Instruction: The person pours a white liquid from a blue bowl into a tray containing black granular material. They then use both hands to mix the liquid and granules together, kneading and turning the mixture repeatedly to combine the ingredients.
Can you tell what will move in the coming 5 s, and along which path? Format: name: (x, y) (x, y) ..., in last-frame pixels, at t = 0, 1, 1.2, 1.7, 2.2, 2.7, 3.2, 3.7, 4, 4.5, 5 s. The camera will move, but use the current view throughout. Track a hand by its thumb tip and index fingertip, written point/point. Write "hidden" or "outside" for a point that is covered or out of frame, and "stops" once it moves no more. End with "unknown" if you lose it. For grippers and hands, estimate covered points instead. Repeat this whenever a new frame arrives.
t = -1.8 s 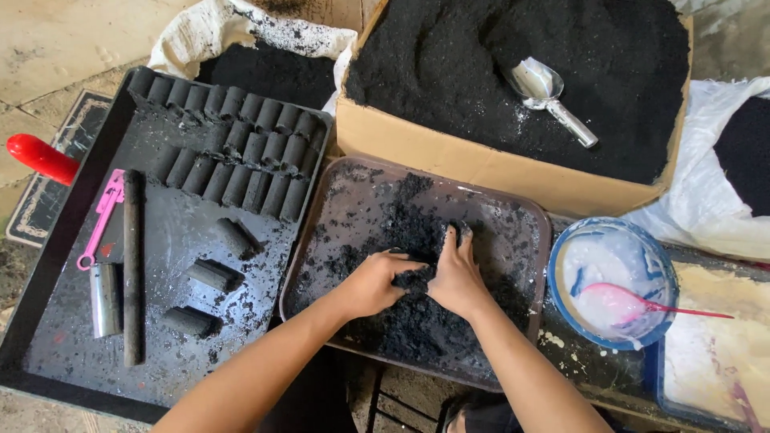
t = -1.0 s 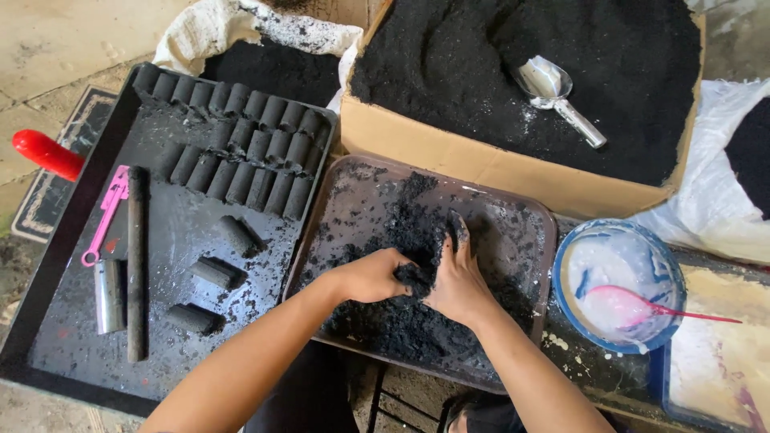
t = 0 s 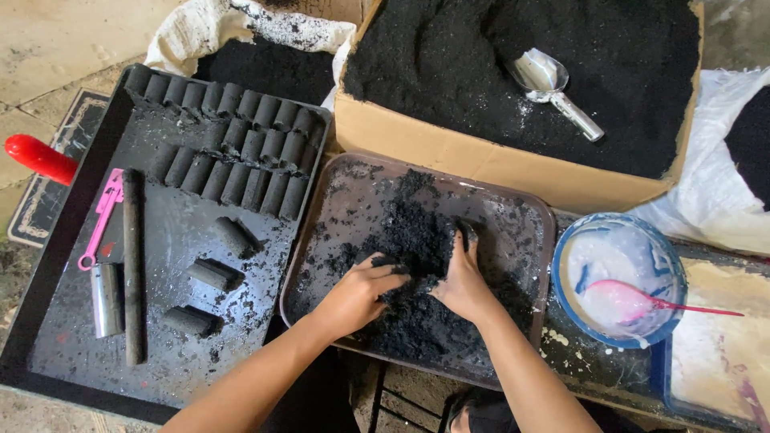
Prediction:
damp black charcoal mixture: (416, 279) (419, 277) (422, 277) (422, 280) (415, 274) (417, 276) (413, 269) (421, 272) (412, 264) (406, 267) (413, 274)
left hand: (383, 303)/(406, 282) (404, 285)/(431, 263) (399, 287)/(424, 259) (405, 290)/(433, 267) (393, 281)/(412, 239) (394, 284)/(411, 236) (377, 317)/(391, 242) (384, 268)/(404, 241) (376, 294)/(401, 228) (386, 283)/(401, 233) (383, 253)/(396, 224)
right hand: (432, 295)/(458, 237) (451, 276)/(440, 266) (458, 275)/(454, 269) (453, 265)/(438, 265) (443, 291)/(429, 276) (418, 285)/(406, 273) (443, 325)/(437, 262) (456, 281)/(455, 251) (425, 265)/(432, 231) (428, 277)/(420, 246) (459, 257)/(451, 225)

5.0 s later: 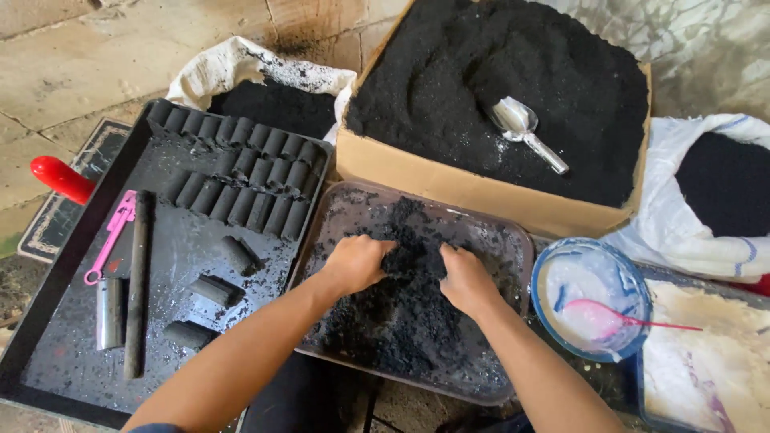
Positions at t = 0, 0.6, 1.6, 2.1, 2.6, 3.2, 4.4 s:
left hand: (380, 268)/(392, 243) (359, 273)/(380, 250) (386, 322)/(401, 249) (391, 294)/(406, 272) (381, 297)/(390, 254) (383, 341)/(369, 266) (370, 306)/(390, 254)
right hand: (448, 273)/(441, 245) (430, 296)/(428, 266) (410, 323)/(414, 282) (441, 296)/(434, 273) (423, 304)/(423, 263) (394, 273)/(394, 246) (435, 325)/(425, 278)

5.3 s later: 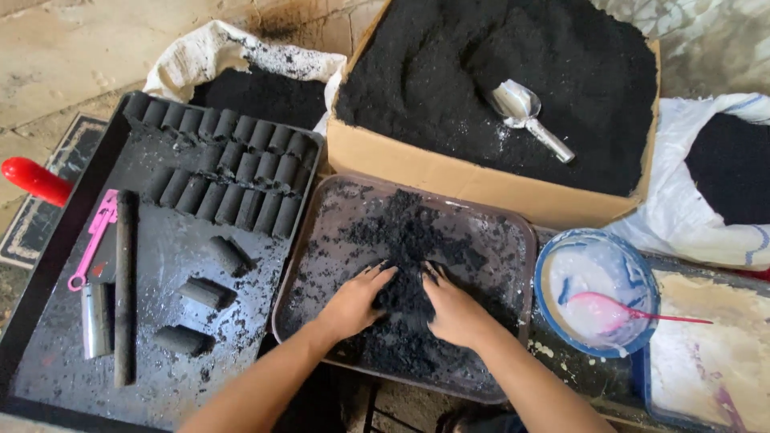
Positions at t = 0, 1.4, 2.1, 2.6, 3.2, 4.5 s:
damp black charcoal mixture: (407, 286) (401, 292) (401, 288) (390, 286) (390, 280) (406, 274)
left hand: (380, 309)/(397, 267) (350, 290)/(368, 268) (367, 286)/(376, 267) (347, 327)/(359, 259) (373, 311)/(378, 241) (396, 315)/(399, 240)
right hand: (435, 321)/(424, 279) (449, 307)/(437, 278) (437, 291)/(429, 266) (417, 305)/(429, 253) (409, 300)/(397, 255) (409, 303)/(412, 269)

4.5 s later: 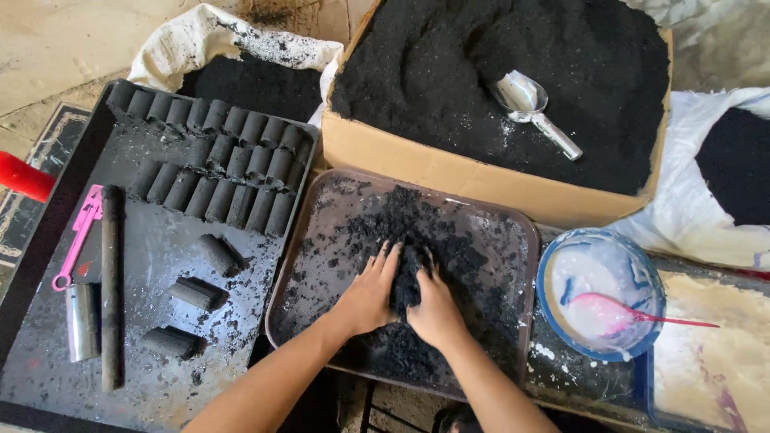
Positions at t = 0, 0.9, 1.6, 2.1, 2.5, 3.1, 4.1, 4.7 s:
damp black charcoal mixture: (407, 277) (402, 276) (397, 295) (395, 306) (399, 306) (402, 311) (405, 308) (405, 291)
left hand: (395, 320)/(400, 242) (384, 232)/(383, 192) (367, 334)/(391, 244) (370, 268)/(390, 252) (361, 257)/(382, 236) (348, 376)/(364, 278) (369, 291)/(385, 272) (392, 314)/(394, 244)
right hand: (409, 307)/(412, 271) (434, 233)/(431, 208) (437, 310)/(406, 267) (430, 274)/(416, 254) (442, 280)/(431, 256) (438, 365)/(437, 316) (444, 309)/(438, 277) (398, 301)/(416, 263)

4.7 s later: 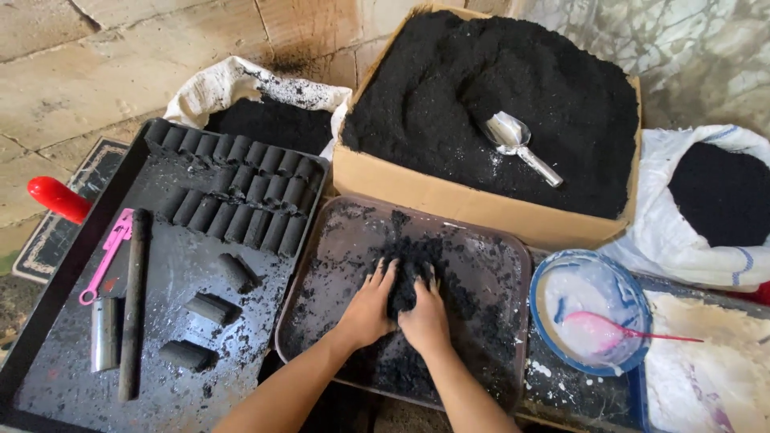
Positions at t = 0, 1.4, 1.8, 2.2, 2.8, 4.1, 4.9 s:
damp black charcoal mixture: (405, 301) (402, 307) (397, 318) (400, 311) (407, 306) (397, 297) (381, 307)
left hand: (394, 322)/(395, 257) (372, 279)/(389, 255) (362, 295)/(388, 256) (363, 346)/(351, 280) (394, 376)/(371, 295) (391, 253)/(399, 229) (354, 298)/(345, 259)
right hand: (400, 310)/(415, 276) (438, 297)/(424, 270) (428, 320)/(414, 271) (435, 361)/(438, 315) (437, 344)/(454, 319) (418, 261)/(415, 237) (390, 293)/(373, 266)

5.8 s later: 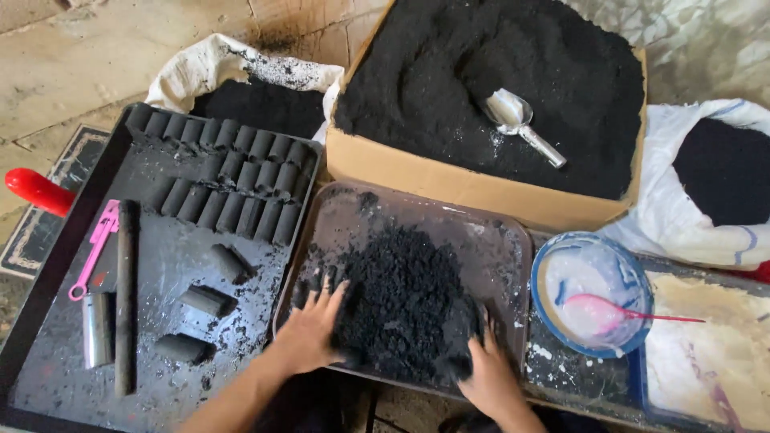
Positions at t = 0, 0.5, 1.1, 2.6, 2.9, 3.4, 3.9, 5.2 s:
damp black charcoal mixture: (403, 301) (396, 292) (401, 287) (396, 285) (397, 282) (399, 286) (392, 291) (398, 288)
left hand: (349, 366)/(346, 280) (372, 345)/(376, 268) (381, 356)/(392, 281) (378, 317)/(395, 246) (383, 307)/(399, 250) (374, 267)/(394, 234) (371, 266)/(387, 237) (373, 276)/(374, 257)
right hand: (453, 376)/(466, 322) (402, 356)/(404, 324) (414, 353)/(401, 304) (405, 320)/(403, 267) (411, 306)/(408, 267) (429, 272)/(420, 251) (422, 282)/(414, 244) (435, 295)/(435, 273)

